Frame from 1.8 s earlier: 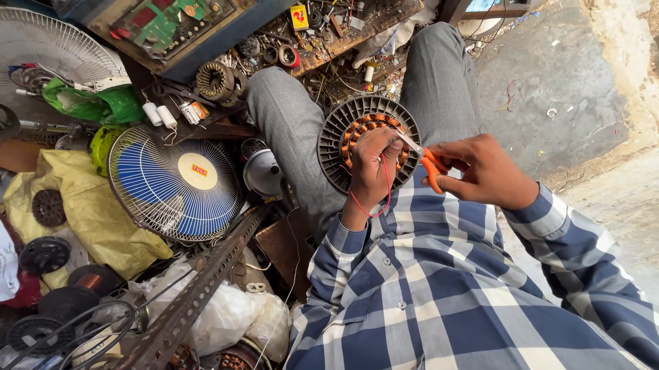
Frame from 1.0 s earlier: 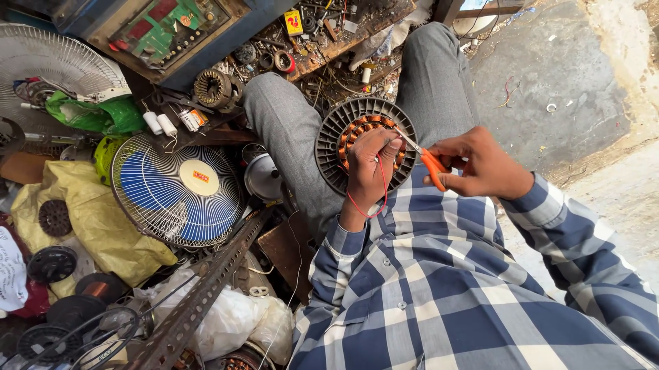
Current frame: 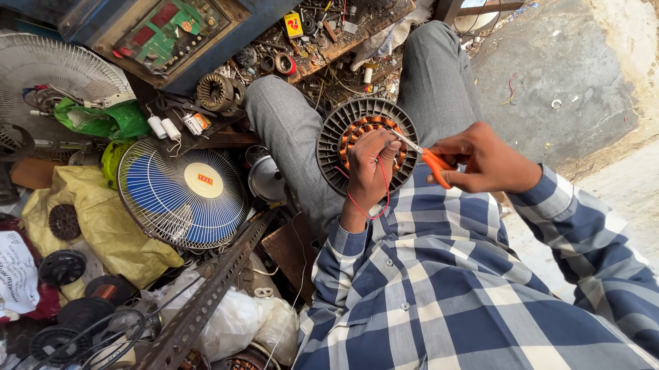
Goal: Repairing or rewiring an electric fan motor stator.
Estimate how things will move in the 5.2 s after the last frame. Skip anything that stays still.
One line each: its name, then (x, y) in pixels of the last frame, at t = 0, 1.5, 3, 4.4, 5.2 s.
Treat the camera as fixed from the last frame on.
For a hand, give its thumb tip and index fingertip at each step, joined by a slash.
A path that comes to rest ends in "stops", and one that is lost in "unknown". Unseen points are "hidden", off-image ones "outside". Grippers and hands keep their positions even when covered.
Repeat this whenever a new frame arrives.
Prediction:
orange-handled scissors: (428, 159) (444, 151) (422, 150) (427, 140) (434, 145)
long red wire: (387, 192) (387, 196) (382, 192) (370, 185) (303, 191)
left hand: (401, 139)/(400, 142) (402, 142)/(404, 145) (396, 144)/(400, 144) (383, 140)/(394, 145) (204, 228)/(212, 224)
right hand: (433, 181)/(430, 167) (446, 167)/(441, 153) (435, 169)/(428, 151) (428, 157)/(431, 145) (439, 159)/(434, 139)

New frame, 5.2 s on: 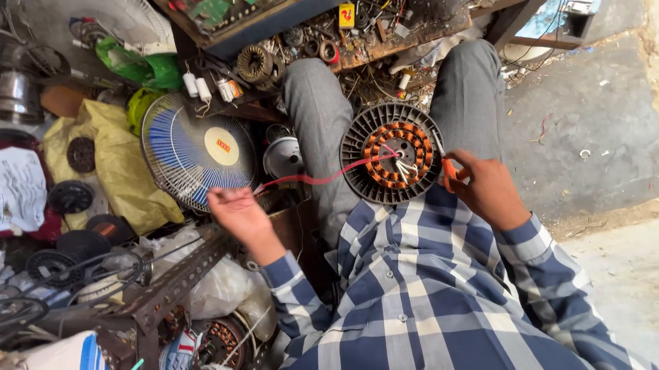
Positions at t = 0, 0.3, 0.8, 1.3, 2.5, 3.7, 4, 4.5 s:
orange-handled scissors: (446, 164) (459, 158) (418, 214) (394, 195) (394, 207) stops
long red wire: (309, 180) (338, 207) (374, 168) (384, 162) (382, 169) (380, 174) (380, 176) (382, 180)
left hand: (208, 194)/(216, 192) (280, 186)/(283, 203) (366, 175)/(364, 175) (371, 171)/(372, 168) (373, 176)/(373, 187) (369, 182)/(371, 191) (370, 183)/(369, 192) (372, 190)/(372, 192)
right hand: (447, 179)/(447, 159) (455, 175)/(461, 147) (417, 235)/(406, 208) (393, 220)/(387, 195) (392, 227)/(383, 210) (390, 236)/(389, 221) (393, 236)/(383, 220) (394, 234)/(391, 216)

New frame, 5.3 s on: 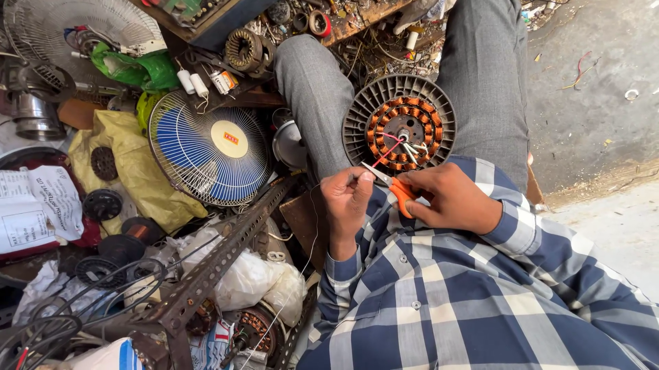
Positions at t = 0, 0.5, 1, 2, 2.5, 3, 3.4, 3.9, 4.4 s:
orange-handled scissors: (396, 189) (397, 194) (394, 199) (426, 210) (455, 162) (429, 170) (429, 175) (426, 154) (427, 159)
long red wire: (380, 159) (381, 163) (380, 164) (330, 233) hidden hidden hidden hidden hidden
left hand: (371, 175)/(372, 177) (372, 177)/(376, 178) (369, 175)/(372, 177) (329, 181)/(334, 186) (418, 143)/(414, 137) (417, 139)/(416, 134) (429, 140)/(423, 131) (421, 139)/(427, 131) (418, 136)/(424, 133)
right hand: (410, 206)/(397, 183) (407, 212)/(396, 192) (396, 222)/(399, 209) (437, 228)/(421, 195) (481, 176)/(481, 139) (463, 182)/(455, 150) (460, 186)/(450, 155) (457, 163)/(453, 132) (454, 157)/(449, 135)

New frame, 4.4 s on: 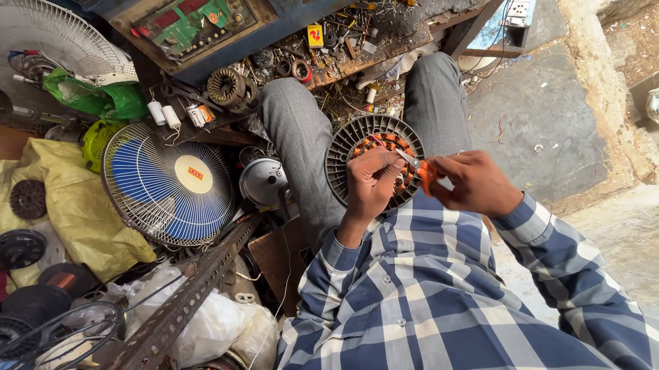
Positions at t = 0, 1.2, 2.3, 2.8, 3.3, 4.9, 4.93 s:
orange-handled scissors: (423, 170) (440, 156) (370, 33) (380, 27) (390, 21) stops
long red wire: hidden hidden hidden (273, 211) (312, 217) hidden hidden
left hand: (402, 158)/(407, 156) (373, 161)/(379, 160) (304, 161)/(305, 165) (207, 211)/(215, 196) (238, 221)/(266, 229) unknown
right hand: (429, 181)/(426, 160) (437, 169)/(443, 146) (377, 37)/(386, 30) (411, 53)/(406, 42) (342, 202)/(353, 218) (436, 137)/(434, 135) (439, 135)/(437, 134)

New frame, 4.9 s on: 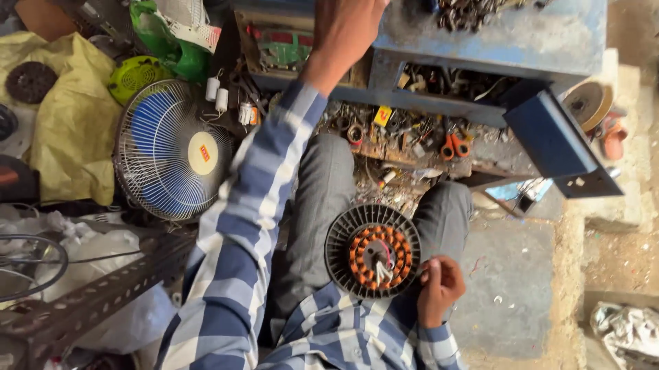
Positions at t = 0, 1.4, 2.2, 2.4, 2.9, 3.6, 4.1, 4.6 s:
right hand: (431, 260)/(430, 257) (383, 268)/(379, 266) (387, 269)/(389, 267) (387, 274)/(385, 270) (387, 267)/(387, 266) (396, 263)/(397, 261) (385, 271)/(382, 256) (392, 277)/(397, 270)

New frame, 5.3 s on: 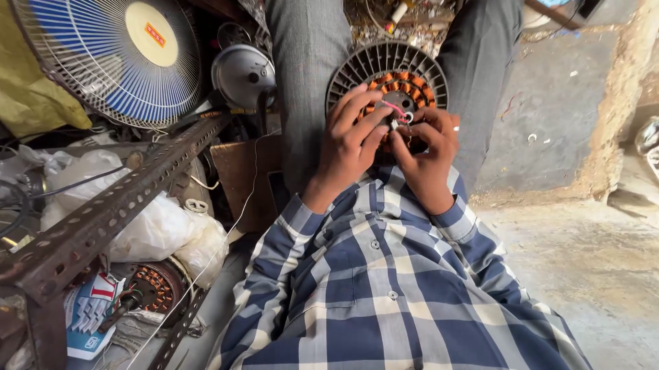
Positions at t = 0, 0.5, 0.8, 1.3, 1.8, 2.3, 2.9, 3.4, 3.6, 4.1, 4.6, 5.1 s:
copper-wound stator on black ribbed base: (393, 107) (392, 99) (394, 103) (401, 102) (403, 105) stops
left hand: (380, 123)/(382, 109) (404, 119)/(413, 109) (406, 122)/(414, 106) (415, 120)/(421, 105) (415, 122)/(421, 107) (423, 126)/(429, 108) (356, 79)/(370, 70) (362, 79)/(373, 66) (379, 92)/(379, 84) (417, 121)/(439, 84) (421, 126)/(443, 102) (425, 125)/(439, 107)
right hand: (393, 133)/(405, 130) (396, 129)/(406, 122) (408, 133)/(415, 119) (405, 128)/(419, 127) (431, 124)/(432, 114) (416, 134)/(426, 130) (417, 134)/(428, 131) (418, 134)/(429, 132) (418, 134)/(429, 132) (419, 135)/(427, 130) (421, 134)/(427, 129) (438, 141)/(431, 133)

